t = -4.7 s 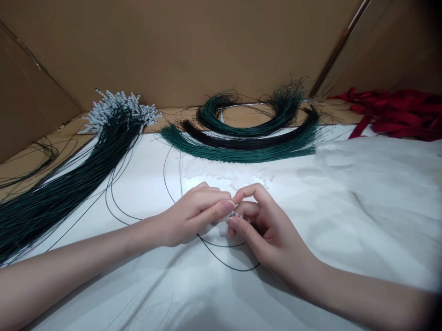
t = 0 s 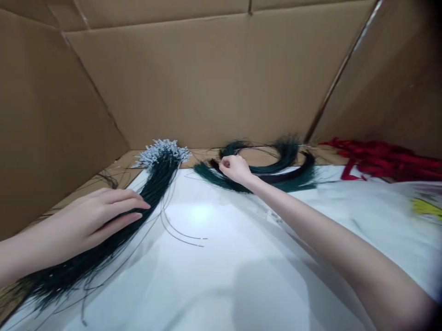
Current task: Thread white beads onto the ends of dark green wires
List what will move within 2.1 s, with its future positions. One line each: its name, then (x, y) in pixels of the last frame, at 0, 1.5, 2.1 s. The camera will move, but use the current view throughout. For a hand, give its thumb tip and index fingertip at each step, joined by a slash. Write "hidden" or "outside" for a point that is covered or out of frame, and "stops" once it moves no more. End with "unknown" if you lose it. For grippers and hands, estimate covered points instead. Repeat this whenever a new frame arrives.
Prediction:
left hand: (136, 214)/(150, 210) (240, 176)/(237, 176) (242, 169)/(239, 170)
right hand: (219, 168)/(221, 163) (252, 183)/(251, 181) (251, 176)/(250, 173)

